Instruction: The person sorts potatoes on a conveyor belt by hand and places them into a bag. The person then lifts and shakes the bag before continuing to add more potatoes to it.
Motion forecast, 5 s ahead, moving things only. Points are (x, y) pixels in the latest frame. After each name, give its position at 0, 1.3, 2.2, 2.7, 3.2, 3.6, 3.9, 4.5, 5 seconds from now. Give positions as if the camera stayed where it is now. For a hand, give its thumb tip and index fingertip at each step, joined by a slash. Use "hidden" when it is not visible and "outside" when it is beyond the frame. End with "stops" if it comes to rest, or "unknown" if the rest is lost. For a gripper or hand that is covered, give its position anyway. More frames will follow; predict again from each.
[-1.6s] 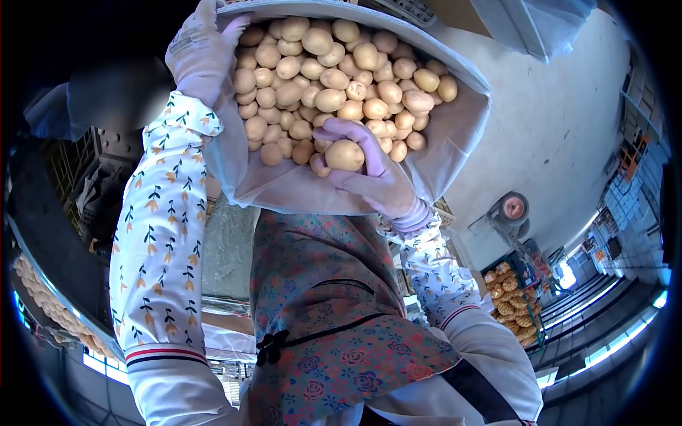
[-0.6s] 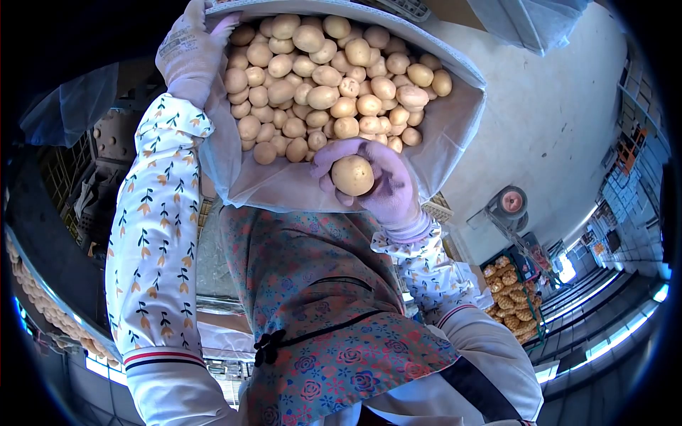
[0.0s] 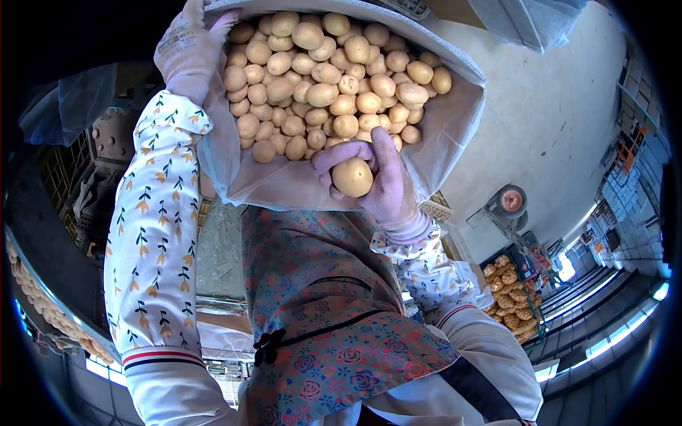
bag-lined cardboard box of potatoes: (341, 100) (325, 114) (325, 114) (347, 105) (351, 104) (344, 104) (353, 105) (348, 106) (355, 106)
left hand: (231, 13)/(201, 4) (252, 191)/(246, 190) (238, 166)/(184, 152) (256, 27)/(233, 18) (255, 24)/(232, 18) stops
right hand: (382, 131)/(329, 167) (305, 60)/(311, 42) (315, 70)/(303, 40) (333, 87)/(355, 62) (358, 129)/(362, 106) (424, 55)/(434, 60) (300, 76)/(314, 57) (411, 77)/(442, 62) (243, 136)/(250, 104)

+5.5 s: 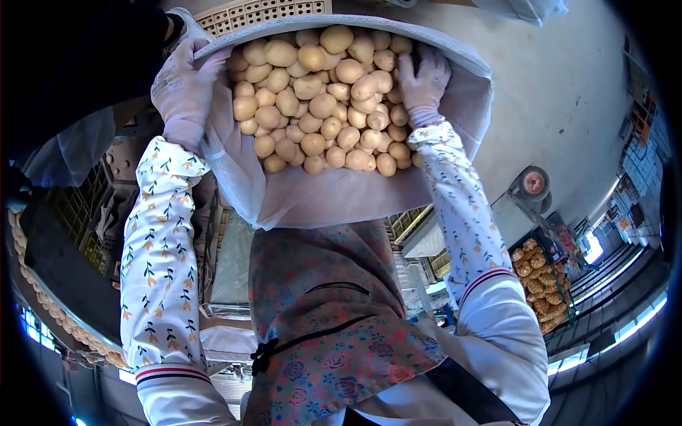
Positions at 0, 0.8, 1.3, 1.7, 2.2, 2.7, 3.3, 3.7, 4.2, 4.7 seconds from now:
bag-lined cardboard box of potatoes: (339, 117) (345, 115) (340, 116) (343, 117) (342, 117) (337, 117) (353, 129) (355, 129) (320, 160) (330, 111)
left hand: (226, 49)/(202, 46) (224, 49)/(199, 45) (227, 49)/(201, 45) (225, 49)/(202, 44) (228, 49)/(202, 45) (225, 47)/(202, 41) (241, 99)/(187, 78) (408, 203)/(409, 213) (342, 225)/(356, 231) (386, 191)/(396, 195)
right hand: (401, 55)/(422, 45) (376, 101)/(384, 84) (399, 73)/(422, 51) (293, 98)/(312, 65) (407, 71)/(435, 52) (371, 81)/(396, 66) (464, 155)/(495, 138) (459, 127)/(471, 121) (461, 140)/(465, 134) (456, 120)/(461, 119)

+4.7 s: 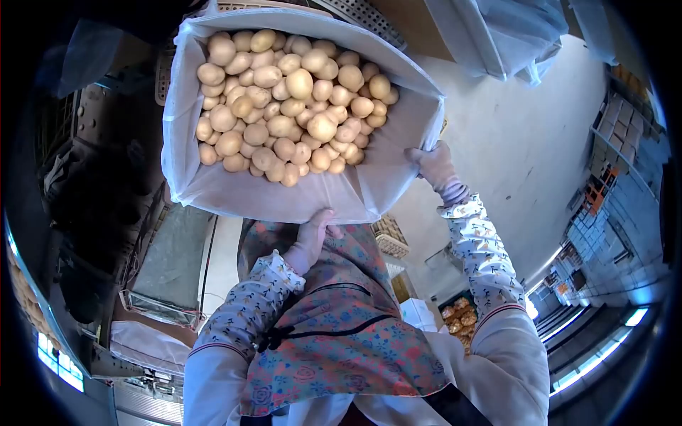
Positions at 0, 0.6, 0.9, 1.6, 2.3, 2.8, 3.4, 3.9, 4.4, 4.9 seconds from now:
left hand: (327, 209)/(335, 215) (201, 83)/(169, 64) (197, 46)/(181, 47) (197, 45)/(183, 47) (200, 37)/(185, 40) stops
right hand: (405, 153)/(410, 154) (403, 148)/(400, 134) (357, 139)/(379, 115) (326, 53)/(339, 53) (283, 179)/(272, 156) (304, 69)/(315, 47) (262, 74)/(277, 56) (306, 109)/(309, 91) (312, 75)/(313, 70) (330, 133)/(326, 92)

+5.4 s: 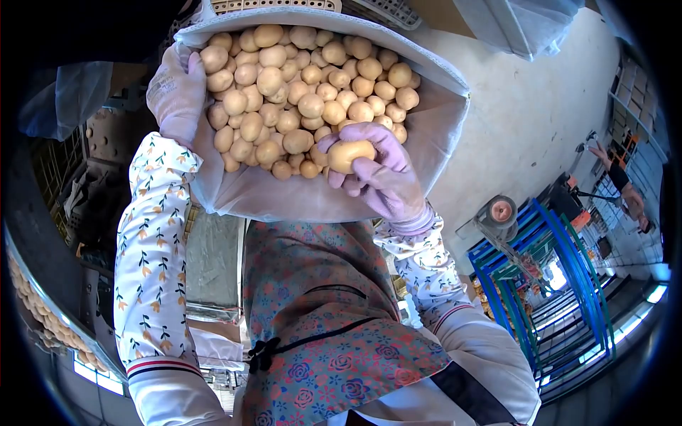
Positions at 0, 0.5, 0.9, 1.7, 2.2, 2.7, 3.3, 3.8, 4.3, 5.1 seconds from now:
bag-lined cardboard box of potatoes: (320, 114) (315, 112) (309, 109) (301, 115) (309, 128) (320, 100) (307, 128) (309, 120) (304, 130) (313, 121)
oval yellow potato: (351, 155) (352, 145) (329, 156) hidden hidden hidden hidden hidden hidden hidden
left hand: (196, 53)/(182, 52) (196, 53)/(183, 53) (197, 52)/(185, 58) (196, 63)/(186, 60) (215, 134)/(192, 113) (197, 161)/(202, 176) (219, 213)/(227, 219) (186, 172)/(150, 155) (173, 70)/(166, 56) (174, 63)/(167, 53)
right hand: (360, 165)/(343, 129) (379, 122)/(327, 126) (335, 146)/(326, 140) (277, 192)/(262, 170) (418, 200)/(444, 191) (429, 176)/(414, 181) (390, 204)/(381, 212) (388, 204)/(381, 200) (441, 105)/(462, 81) (295, 154)/(317, 134)

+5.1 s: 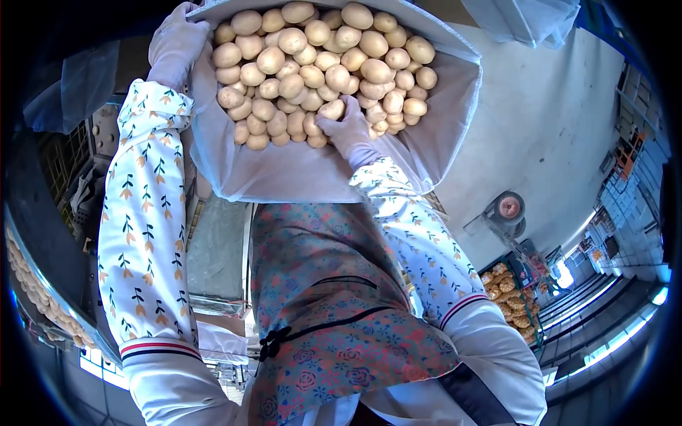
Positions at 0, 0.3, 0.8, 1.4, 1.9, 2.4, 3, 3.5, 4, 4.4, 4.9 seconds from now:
bag-lined cardboard box of potatoes: (332, 91) (333, 90) (335, 84) (296, 82) stops
pale oblong potato: (332, 110) (332, 126) (325, 159) (262, 234) (106, 284) (64, 379) hidden hidden hidden hidden hidden
left hand: (198, 22)/(191, 13) (197, 21)/(190, 14) (204, 19)/(194, 9) (246, 231)/(254, 197) (128, 286)/(114, 237) unknown
right hand: (317, 116)/(338, 99) (325, 142)/(330, 110) (345, 198)/(316, 112) (269, 276)/(239, 177) (135, 297)/(82, 266) unknown

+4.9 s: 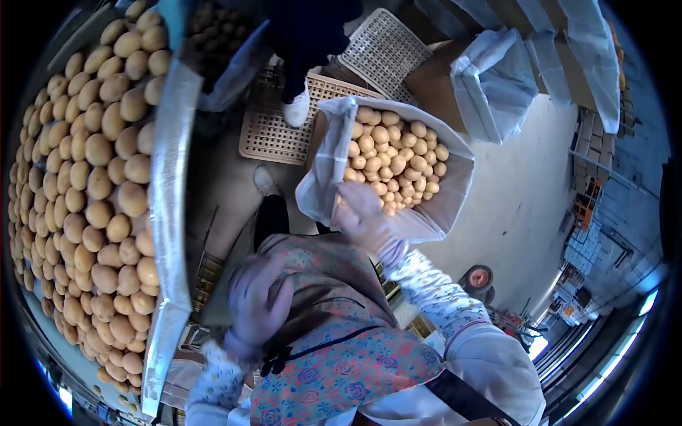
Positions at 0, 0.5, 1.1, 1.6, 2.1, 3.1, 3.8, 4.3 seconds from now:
left hand: (287, 282)/(279, 259) (344, 139)/(334, 123) (344, 132)/(334, 121) (339, 134)/(329, 121) (343, 131)/(332, 118) stops
right hand: (342, 209)/(342, 187) (372, 205)/(370, 194) (388, 190)/(391, 170) (372, 195)/(372, 172) (385, 202)/(381, 184) (345, 191)/(345, 172) (374, 210)/(369, 197) (375, 175)/(384, 147)

